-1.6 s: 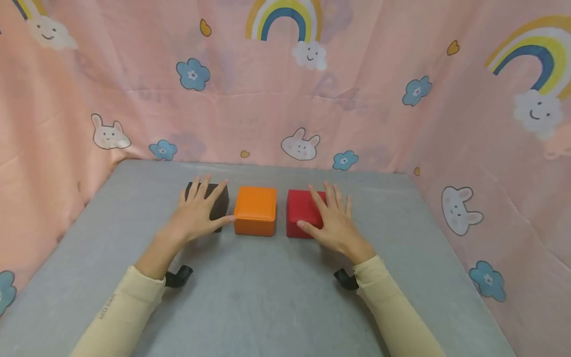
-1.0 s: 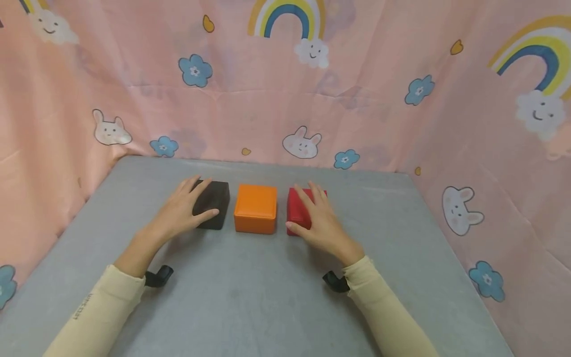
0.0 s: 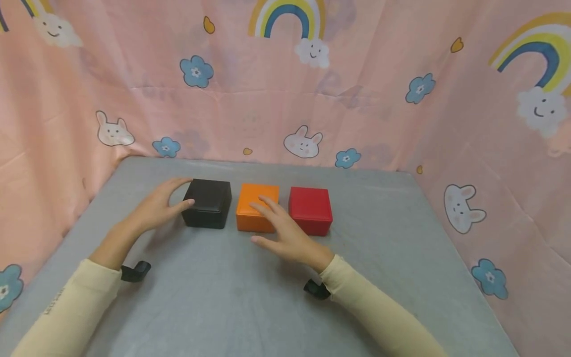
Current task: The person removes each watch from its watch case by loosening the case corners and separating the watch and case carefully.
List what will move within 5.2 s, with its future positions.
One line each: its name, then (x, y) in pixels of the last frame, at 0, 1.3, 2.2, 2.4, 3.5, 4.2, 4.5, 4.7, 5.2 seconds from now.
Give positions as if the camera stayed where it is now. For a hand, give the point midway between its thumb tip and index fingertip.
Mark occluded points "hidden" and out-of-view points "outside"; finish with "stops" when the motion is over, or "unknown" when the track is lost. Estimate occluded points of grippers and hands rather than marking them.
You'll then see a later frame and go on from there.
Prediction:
left hand: (203, 190) (202, 186) (211, 190) (211, 194) (210, 193) (211, 189) (212, 187) (212, 185) (212, 178)
right hand: (259, 221) (226, 229) (226, 217) (228, 213) (229, 209) stops

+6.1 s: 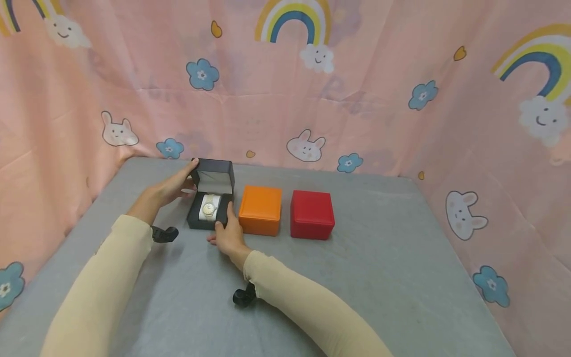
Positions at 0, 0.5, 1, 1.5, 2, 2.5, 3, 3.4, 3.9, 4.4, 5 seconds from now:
white watch cushion: (203, 209) (203, 209) (203, 209) (203, 209) (203, 209) (203, 209) (205, 205) (205, 205) (206, 205) (206, 204) (214, 201)
left hand: (207, 163) (203, 163) (203, 170) (202, 184) (210, 194) (215, 200) (217, 203) (220, 203) (220, 203) (219, 204) (218, 199)

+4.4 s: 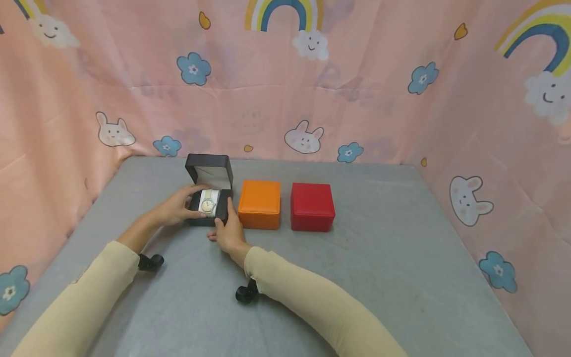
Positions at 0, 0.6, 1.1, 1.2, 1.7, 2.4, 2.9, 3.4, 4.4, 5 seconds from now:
wristwatch with cream strap: (207, 205) (204, 198) (204, 198) (203, 198) (201, 195) (199, 199) (201, 200) (207, 199) (246, 212) (261, 218)
white watch cushion: (203, 201) (210, 198) (210, 198) (210, 197) (208, 194) (205, 197) (208, 198) (214, 198) (252, 211) (255, 213)
left hand: (218, 200) (216, 195) (213, 194) (213, 194) (210, 191) (208, 195) (210, 196) (216, 196) (254, 209) (267, 213)
right hand: (232, 208) (231, 208) (231, 209) (231, 208) (226, 209) (225, 217) (227, 215) (245, 210) (278, 205) (281, 207)

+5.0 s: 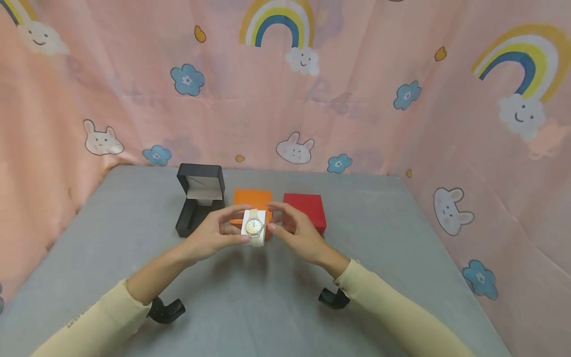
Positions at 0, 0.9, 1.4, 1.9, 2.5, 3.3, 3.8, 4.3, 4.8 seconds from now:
wristwatch with cream strap: (254, 227) (269, 233) (269, 236) (273, 234) (275, 236) (279, 233) stops
white watch cushion: (248, 222) (263, 229) stops
left hand: (260, 222) (274, 228) (273, 231) (273, 228) stops
right hand: (274, 216) (273, 231) (272, 234) (274, 232) (275, 232) (277, 230) stops

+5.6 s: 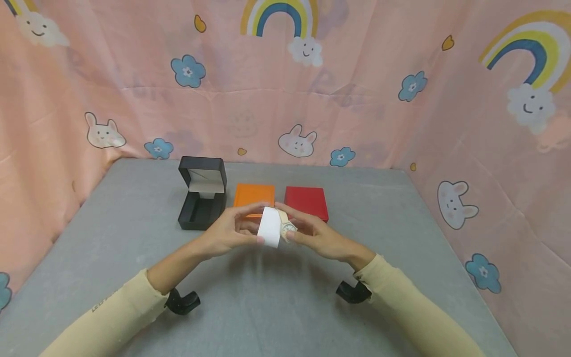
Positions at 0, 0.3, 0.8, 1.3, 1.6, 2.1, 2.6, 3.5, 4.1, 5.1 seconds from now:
wristwatch with cream strap: (287, 228) (289, 228) (292, 231) (297, 224) (294, 228) (288, 238) (283, 241) (272, 248) (261, 251) (252, 253)
white watch cushion: (269, 226) (269, 225) (264, 229) (261, 219) (260, 222) (252, 228) (243, 230) (229, 231) (219, 233) (197, 230)
left hand: (277, 220) (276, 218) (272, 219) (266, 214) (265, 216) (259, 223) (249, 225) (236, 226) (226, 226) (204, 226)
right hand: (288, 219) (290, 218) (294, 221) (299, 213) (297, 218) (291, 227) (287, 231) (277, 238) (265, 241) (258, 243)

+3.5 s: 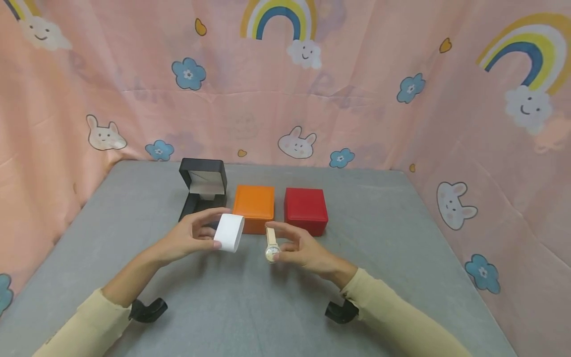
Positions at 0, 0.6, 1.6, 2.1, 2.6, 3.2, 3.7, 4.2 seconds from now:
wristwatch with cream strap: (272, 249) (261, 252) (252, 254) (246, 253) (241, 255) (227, 259) (216, 261) (211, 262)
white watch cushion: (229, 232) (219, 234) (197, 232) (193, 233) (191, 232) (177, 234) (167, 230) (160, 229)
left hand: (236, 227) (226, 228) (204, 227) (200, 228) (198, 227) (185, 229) (174, 226) (167, 224)
right hand: (277, 239) (265, 242) (258, 244) (252, 243) (245, 244) (232, 248) (224, 251) (219, 252)

